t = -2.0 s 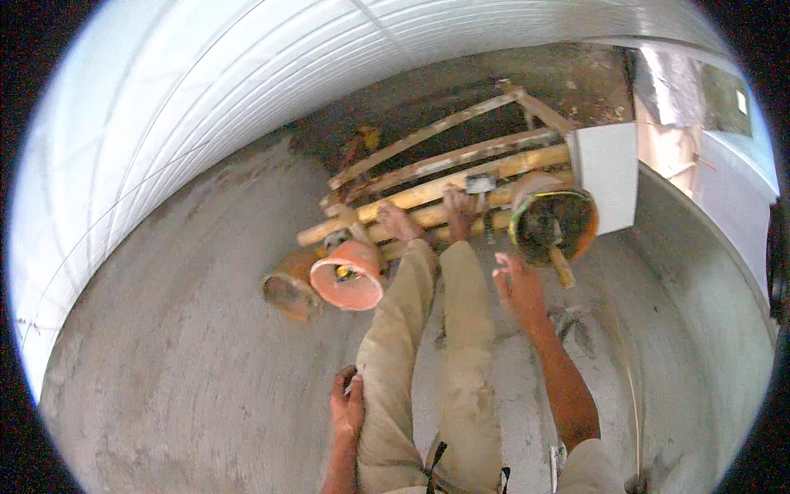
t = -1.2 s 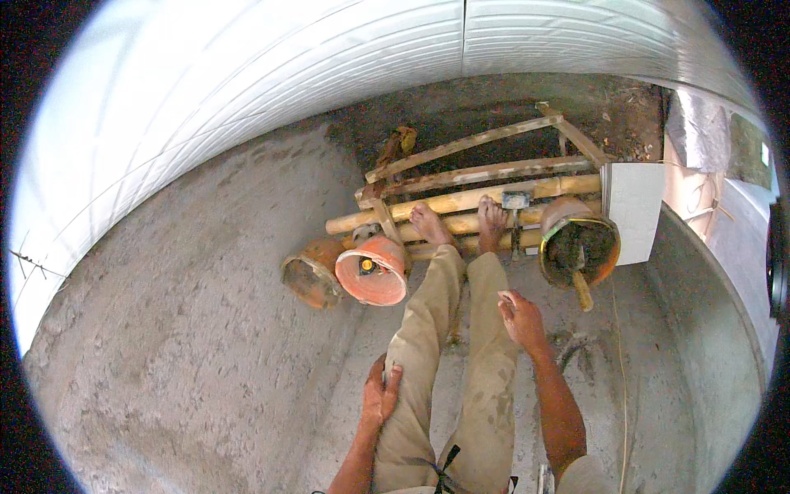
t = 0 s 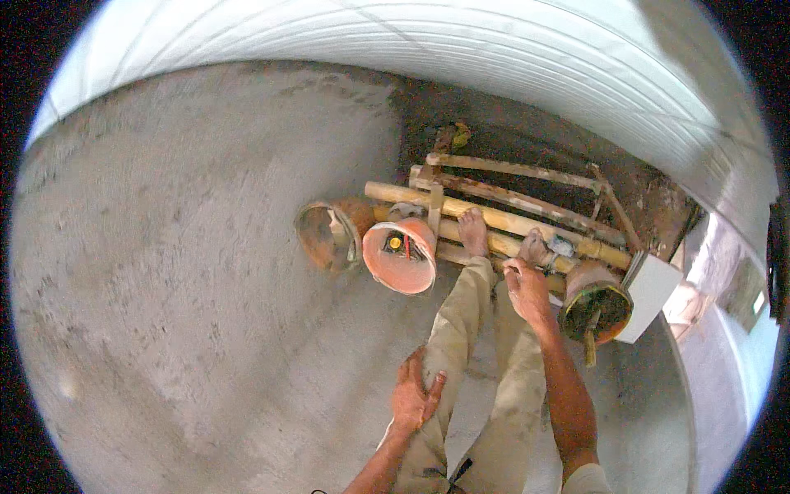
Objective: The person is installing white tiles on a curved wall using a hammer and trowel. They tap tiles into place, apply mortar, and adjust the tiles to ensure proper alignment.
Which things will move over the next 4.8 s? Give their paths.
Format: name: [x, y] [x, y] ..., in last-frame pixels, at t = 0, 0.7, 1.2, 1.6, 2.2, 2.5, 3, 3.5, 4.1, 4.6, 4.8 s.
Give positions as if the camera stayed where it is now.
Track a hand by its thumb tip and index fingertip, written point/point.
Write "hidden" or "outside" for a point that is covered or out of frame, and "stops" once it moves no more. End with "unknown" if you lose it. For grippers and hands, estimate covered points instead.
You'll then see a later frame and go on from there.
metal putty knife: [351, 253] [351, 253] [354, 240] [345, 264] [530, 251] [595, 335] [579, 315] [576, 299] [582, 298] [579, 300] [594, 313]
left hand: [442, 374]/[420, 350] [476, 382]/[452, 366] [475, 381]/[449, 362] [478, 377]/[456, 363] [450, 378]/[429, 357] [434, 371]/[415, 347] [431, 370]/[415, 338] [432, 361]/[414, 329] [432, 349]/[416, 318] [434, 347]/[418, 316] [430, 340]/[416, 306]
right hand: [507, 271]/[508, 265] [356, 266]/[352, 261] [353, 254]/[350, 245] [354, 265]/[355, 261] [538, 286]/[542, 277] [583, 354]/[592, 343] [575, 319]/[580, 319] [571, 304]/[574, 305] [576, 302]/[579, 305] [571, 310]/[568, 304] [582, 325]/[581, 316]

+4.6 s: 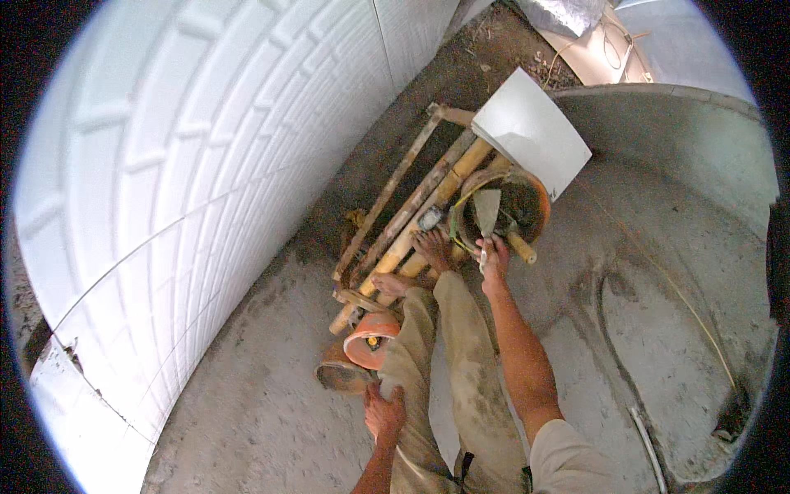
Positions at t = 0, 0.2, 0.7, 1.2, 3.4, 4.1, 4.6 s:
metal putty knife: [486, 222] [486, 225] outside hidden [193, 258] [187, 278] [409, 253]
left hand: [401, 389]/[377, 382] [399, 386]/[374, 377] [400, 379]/[379, 377] [403, 385]/[380, 379] [405, 381]/[390, 378] [410, 384]/[397, 382] [410, 388]/[394, 386]
right hand: [487, 239]/[487, 234] [487, 247]/[484, 240] [435, 57]/[430, 8] unknown

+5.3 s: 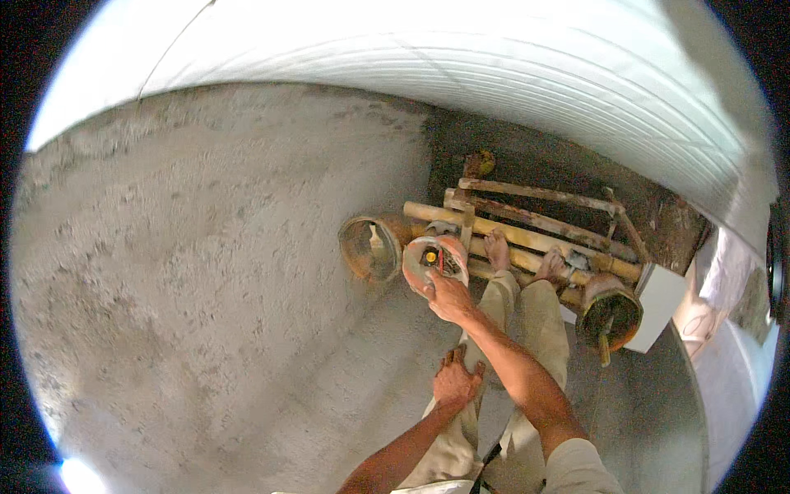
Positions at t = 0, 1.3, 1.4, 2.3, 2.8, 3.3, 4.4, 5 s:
metal putty knife: [421, 279] [392, 265] stops
left hand: [481, 364]/[460, 349] [511, 382]/[488, 368] [517, 386]/[495, 373] [512, 382]/[495, 374] [511, 380]/[497, 372] [504, 378]/[485, 368] [442, 319]/[452, 312] [445, 322]/[454, 327]
right hand: [427, 288]/[430, 273] [462, 266]/[467, 257] [457, 263]/[460, 254] [451, 248]/[458, 248] [448, 258]/[457, 255] [453, 260]/[451, 255] [441, 315]/[441, 316] [446, 323]/[449, 320]

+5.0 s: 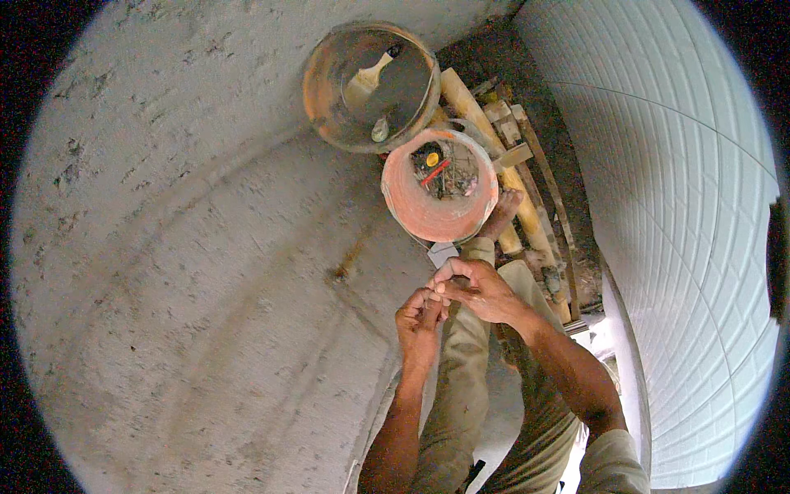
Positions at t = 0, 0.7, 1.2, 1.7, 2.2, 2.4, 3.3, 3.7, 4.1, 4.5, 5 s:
red pencil: [436, 173] [436, 173] [436, 173] [436, 173] [431, 180] [443, 182] [610, 319] hidden hidden hidden hidden
small bunch of nails: [436, 294] [428, 296] [426, 293] [428, 324] [433, 326] [438, 321] [500, 331] hidden hidden hidden [458, 330]
left hand: [438, 290]/[444, 302] [425, 308]/[428, 316] [422, 288]/[427, 300] [424, 307]/[429, 315] [427, 308]/[433, 312] [427, 303]/[436, 309] [500, 305]/[507, 315] [507, 306]/[510, 316] [502, 303]/[507, 312] [480, 298]/[488, 306] [446, 309]/[457, 311]
right hand: [438, 290]/[437, 284] [433, 298]/[435, 292] [423, 284]/[423, 281] [428, 279]/[431, 282] [421, 190]/[431, 193] [425, 193]/[433, 195] [596, 324]/[598, 323] [602, 376]/[606, 379] [594, 356]/[597, 358] [563, 268]/[559, 262] [432, 198]/[441, 176]

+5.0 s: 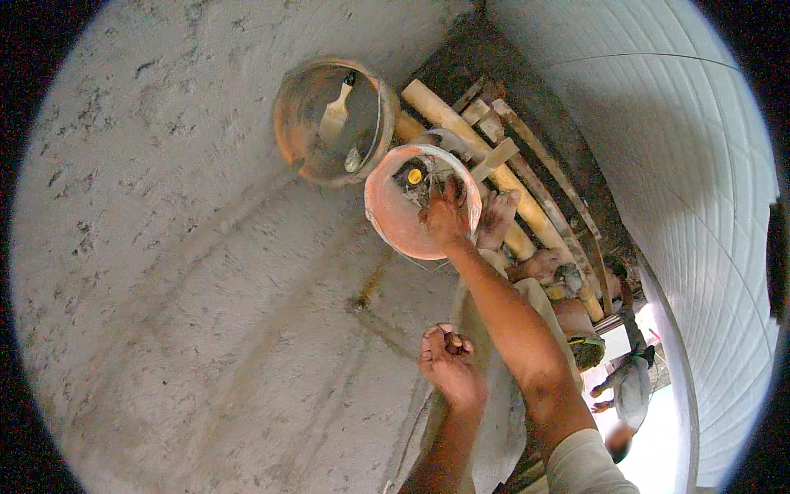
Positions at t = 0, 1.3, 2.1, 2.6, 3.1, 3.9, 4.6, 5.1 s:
right hand: [429, 211]/[437, 187] [444, 208]/[448, 192] [455, 188]/[459, 175] [447, 187]/[458, 175] [444, 191]/[454, 183] [438, 164]/[447, 154] [442, 164]/[453, 162] [438, 177]/[436, 177]

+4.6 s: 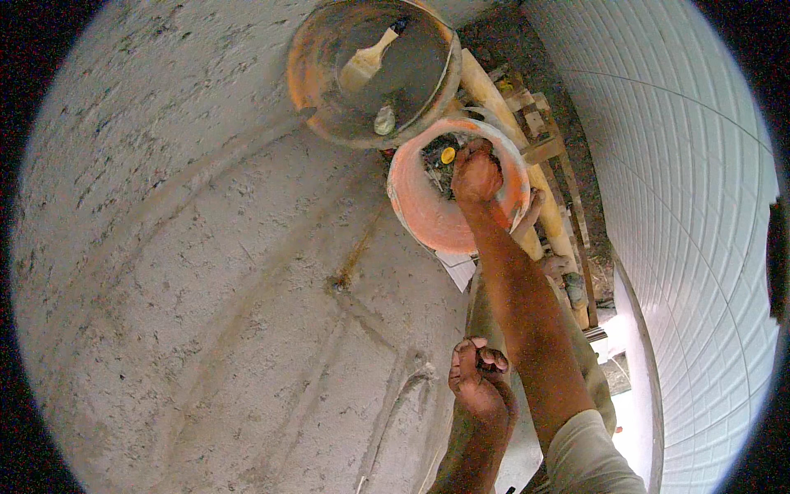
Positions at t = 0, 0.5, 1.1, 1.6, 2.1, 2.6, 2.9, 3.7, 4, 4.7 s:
right hand: [463, 150]/[474, 150] [465, 166]/[461, 165] [457, 188]/[465, 163] [455, 194]/[467, 173] [462, 183]/[473, 159] [465, 181]/[475, 158] [467, 178]/[474, 154] [468, 182]/[478, 156] [466, 179]/[473, 150] [459, 187]/[475, 157]

